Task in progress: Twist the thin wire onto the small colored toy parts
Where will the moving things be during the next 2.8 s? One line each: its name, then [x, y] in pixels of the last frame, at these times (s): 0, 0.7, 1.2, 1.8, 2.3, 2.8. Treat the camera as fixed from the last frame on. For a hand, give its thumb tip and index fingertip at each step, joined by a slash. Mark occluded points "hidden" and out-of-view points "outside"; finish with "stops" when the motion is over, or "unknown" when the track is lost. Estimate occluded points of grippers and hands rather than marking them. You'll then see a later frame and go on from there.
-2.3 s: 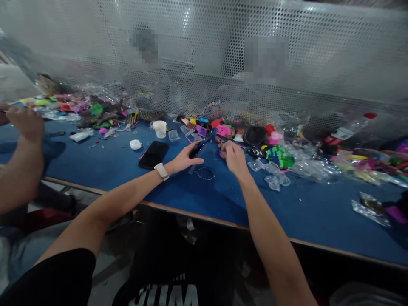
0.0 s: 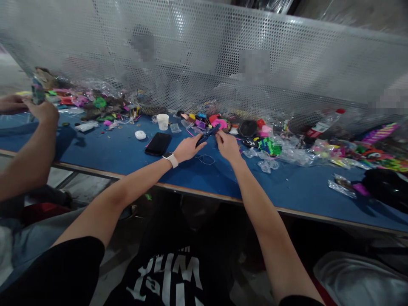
dark blue pliers: [208, 134] [208, 134] [211, 134] [208, 140] [209, 142] [211, 143]
left hand: [205, 143]/[202, 136] [205, 144]/[202, 136] [207, 144]/[203, 137] [205, 147]/[201, 137] [206, 150]/[202, 141] [205, 151]/[201, 141]
right hand: [216, 135]/[211, 136] [215, 135]/[213, 140] [221, 129]/[222, 124] [218, 127]/[214, 133] [215, 129]/[220, 136] unknown

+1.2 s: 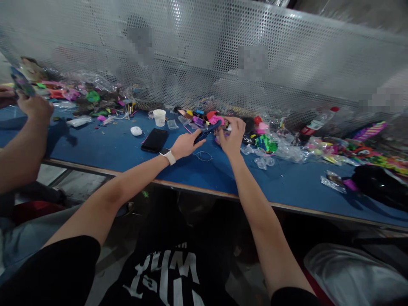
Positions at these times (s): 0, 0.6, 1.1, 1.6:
dark blue pliers: [208, 130] [206, 136] [206, 138] [208, 140]
left hand: [204, 140]/[201, 134] [203, 144]/[198, 134] [203, 147]/[199, 138] [202, 148]/[199, 138]
right hand: [218, 125]/[220, 121] [215, 123]/[212, 129] [213, 125]/[217, 133] unknown

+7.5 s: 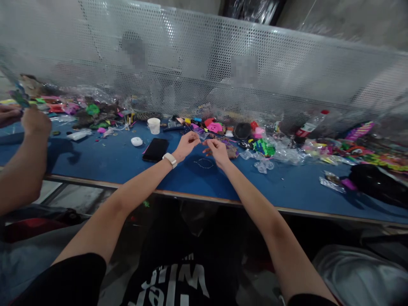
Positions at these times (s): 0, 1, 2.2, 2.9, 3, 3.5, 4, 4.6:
thin wire loop: [205, 163] [205, 163] [205, 150] stops
short straight wire piece: [203, 142] [208, 144] [204, 151] [203, 150] [204, 150] [205, 150] [205, 154] [204, 155]
left hand: [199, 141]/[198, 140] [200, 153]/[203, 152] [206, 147]/[201, 147] [206, 150]/[204, 143] [207, 151]/[203, 143] [208, 151]/[204, 143] [211, 153]/[205, 144] [209, 150]/[204, 145]

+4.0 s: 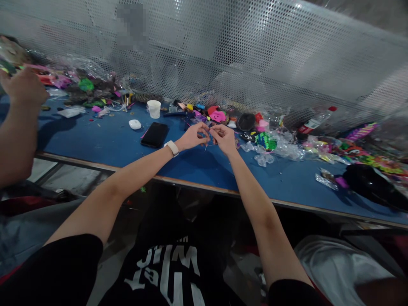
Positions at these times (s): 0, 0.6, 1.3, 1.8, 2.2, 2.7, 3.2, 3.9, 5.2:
left hand: [213, 142]/[207, 132] [211, 139]/[206, 133] [210, 138]/[207, 130] [211, 140]/[208, 132] [212, 138]/[207, 132] [212, 137]/[208, 133] [211, 139]/[208, 134] [212, 134]/[206, 133] [207, 135]/[204, 137]

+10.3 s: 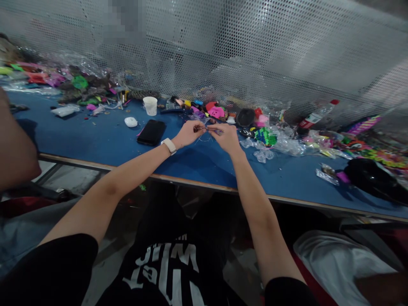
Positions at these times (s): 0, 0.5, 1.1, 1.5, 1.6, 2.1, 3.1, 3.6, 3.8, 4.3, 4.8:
right hand: [208, 131]/[204, 128] [208, 132]/[204, 128] [207, 134]/[204, 132] [206, 135]/[205, 135] [206, 135]/[205, 136] [205, 132]/[207, 134] [208, 124]/[207, 125] unknown

